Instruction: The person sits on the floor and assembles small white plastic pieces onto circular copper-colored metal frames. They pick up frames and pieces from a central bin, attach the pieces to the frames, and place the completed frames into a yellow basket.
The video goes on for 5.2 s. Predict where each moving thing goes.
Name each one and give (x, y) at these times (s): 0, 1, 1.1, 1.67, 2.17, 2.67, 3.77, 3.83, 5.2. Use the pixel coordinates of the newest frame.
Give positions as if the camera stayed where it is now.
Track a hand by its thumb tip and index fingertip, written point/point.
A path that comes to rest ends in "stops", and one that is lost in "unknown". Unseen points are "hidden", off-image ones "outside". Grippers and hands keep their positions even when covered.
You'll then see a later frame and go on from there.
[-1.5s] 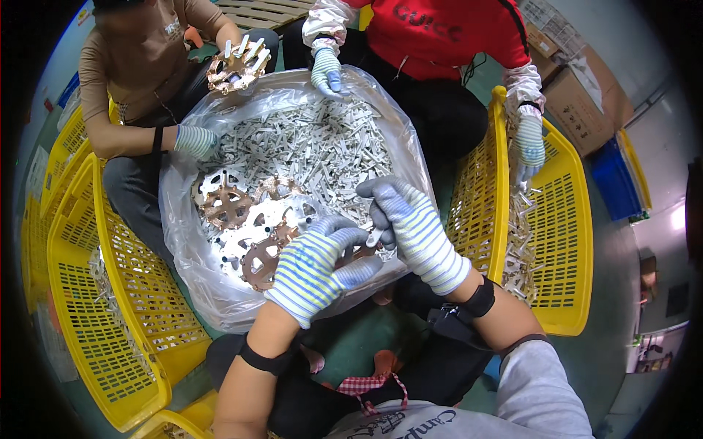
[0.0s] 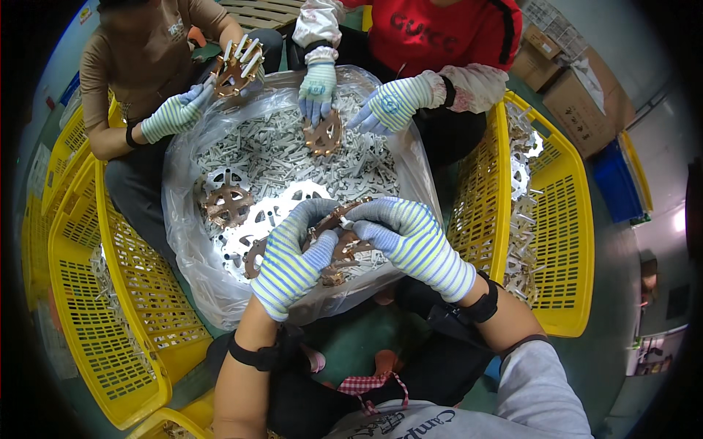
round copper metal frame: (343, 236) (354, 238) (356, 241) (351, 238) (344, 228) (350, 238) (356, 243) (355, 246) (357, 225)
small white plastic strip: hidden (414, 212) (411, 213) hidden hidden (352, 225) hidden hidden hidden
left hand: (336, 235)/(333, 211) (330, 222)/(333, 212) (342, 234)/(349, 224) (371, 244)/(364, 223) (339, 223)/(331, 207) (331, 230)/(337, 201) (339, 221)/(335, 208) (337, 219)/(334, 209) (318, 232)/(312, 213)
right hand: (362, 229)/(354, 217) (405, 173)/(382, 172) (404, 179)/(385, 169) (370, 210)/(360, 194) (358, 244)/(353, 229) (367, 233)/(362, 216) (359, 236)/(357, 203) (361, 237)/(357, 204) (391, 187)/(371, 171)

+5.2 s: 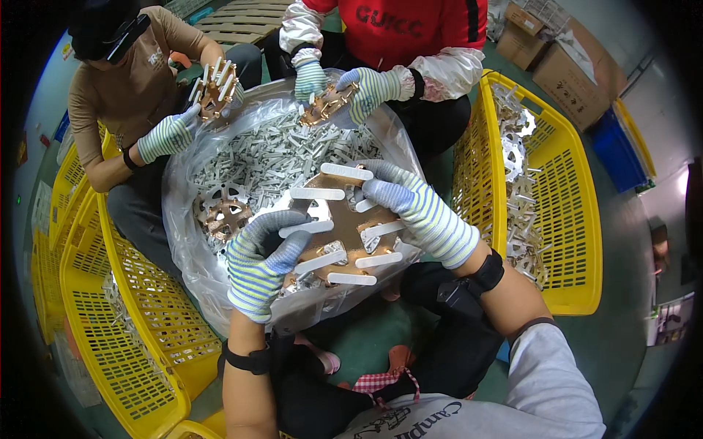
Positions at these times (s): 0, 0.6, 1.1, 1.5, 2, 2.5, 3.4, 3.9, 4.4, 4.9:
round copper metal frame: (343, 225) (326, 211) (321, 205) (319, 205) (330, 212) (416, 243) (509, 264) hidden hidden hidden
round copper metal frame: hidden hidden hidden hidden hidden hidden hidden outside outside (212, 423)
left hand: (305, 236)/(299, 218) (284, 220)/(285, 201) (298, 233)/(285, 194) (306, 245)/(284, 194) (307, 245)/(290, 193) (345, 283)/(338, 213) (179, 334)/(177, 295) outside outside (224, 400)/(207, 386)
right hand: (370, 185)/(352, 171) (367, 199)/(351, 164) (359, 212)/(357, 161) (363, 211)/(353, 160) (362, 198)/(356, 143) (510, 252)/(485, 228) (523, 265)/(523, 261) (577, 204)/(566, 205) (447, 173)/(401, 177) (310, 356)/(285, 342)

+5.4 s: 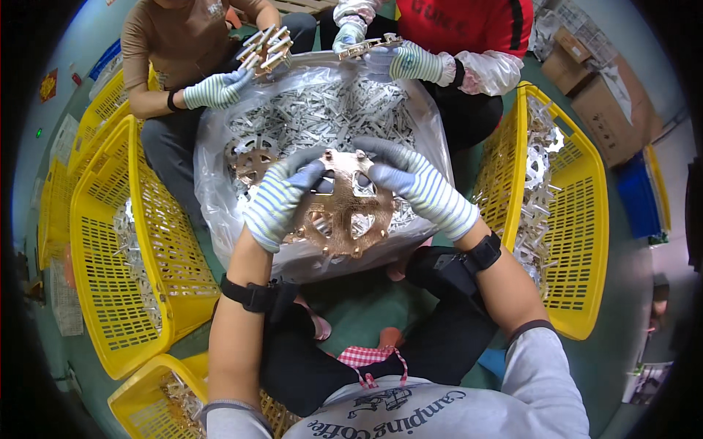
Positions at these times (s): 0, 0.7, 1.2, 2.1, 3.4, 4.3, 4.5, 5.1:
round copper metal frame: (346, 204) (294, 156) (303, 174) (349, 189) (362, 198) (349, 189) (363, 188) (356, 191)
left hand: (315, 164)/(324, 157) (287, 140)/(294, 124) (304, 150)/(314, 139) (361, 183)/(360, 184) (348, 180)/(354, 169) (358, 194)/(353, 175) (357, 182)/(354, 174) (354, 182)/(359, 174)
right hand: (376, 165)/(357, 148) (407, 227)/(399, 215) (378, 180)/(372, 177) (377, 181)/(367, 165) (374, 198)/(377, 181) (372, 198)/(376, 185) (370, 189)/(374, 162) (385, 176)/(386, 127)

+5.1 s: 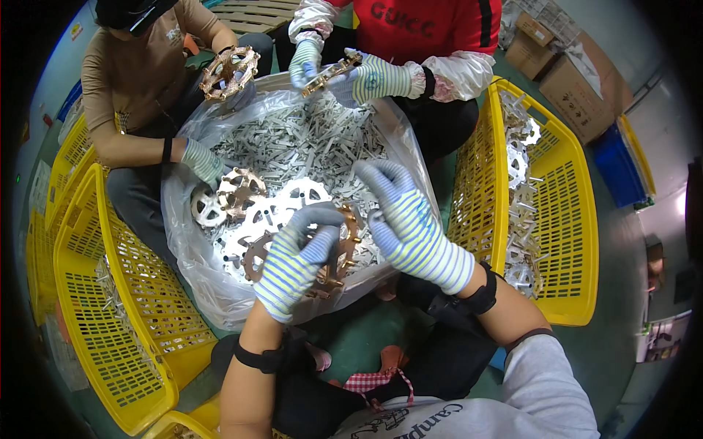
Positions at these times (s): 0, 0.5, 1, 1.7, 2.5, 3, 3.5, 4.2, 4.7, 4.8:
round copper metal frame: (338, 248) (327, 245) (342, 241) (333, 240) (299, 213) (290, 215) (318, 234) (316, 224) (334, 211) (334, 210)
left hand: (334, 230)/(338, 218) (331, 235)/(330, 224) (325, 229)/(323, 201) (334, 244)/(335, 212) (288, 206)/(275, 182) (273, 204)/(269, 184) (334, 226)/(332, 219) (315, 223)/(313, 218) (316, 227)/(308, 193) (315, 224)/(312, 197)
right hand: (367, 219)/(362, 166) (350, 243)/(337, 206) (359, 231)/(359, 218) (357, 242)/(359, 228) (368, 214)/(361, 200) (371, 244)/(367, 238) (358, 228)/(348, 219) (354, 219)/(350, 199) (353, 226)/(359, 212) (349, 236)/(353, 218)

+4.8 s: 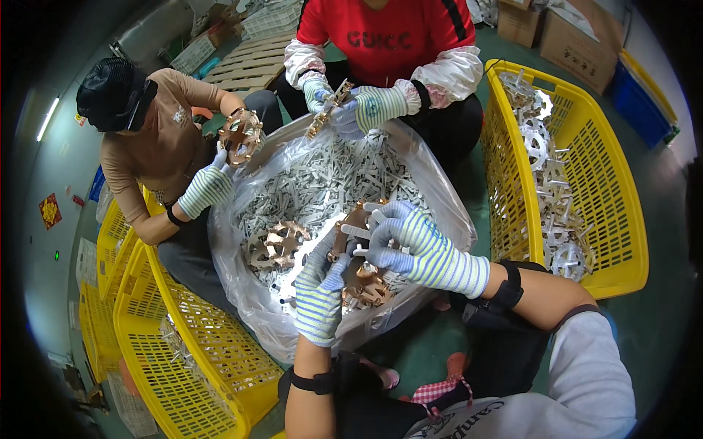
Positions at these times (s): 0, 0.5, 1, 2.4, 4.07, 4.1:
round copper metal frame: (358, 241) (351, 252) (358, 258) (378, 287) (358, 254) (358, 255)
handful of white plastic strips: (361, 252) (358, 252) (357, 262) (364, 272) (368, 244) (368, 245)
left hand: (344, 258)/(339, 234) (338, 253)/(333, 238) (352, 262)/(343, 237) (342, 257)/(352, 247) (362, 262)/(358, 257) (361, 261)/(355, 256)
right hand: (373, 262)/(376, 245) (373, 261)/(376, 247) (372, 265)/(366, 252) (371, 262)/(379, 238) (373, 258)/(358, 228) (375, 255)/(360, 230)

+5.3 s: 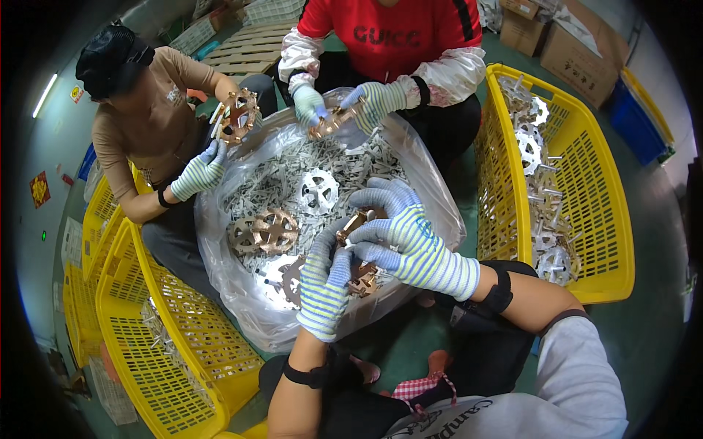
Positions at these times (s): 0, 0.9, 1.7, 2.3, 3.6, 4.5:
round copper metal frame: (357, 247) (353, 261) (366, 279) (368, 223) (326, 239) (359, 258)
small white plastic strip: hidden hidden hidden hidden (389, 210) (355, 229)
left hand: (344, 250)/(344, 224) (340, 244)/(337, 233) (350, 248)/(345, 238) (344, 244)/(345, 231) (312, 246)/(309, 228) (352, 254)/(344, 223)
right hand: (362, 257)/(358, 240) (365, 252)/(357, 237) (356, 245)/(353, 226) (388, 187)/(378, 184) (393, 213)/(388, 206) (371, 238)/(355, 220)

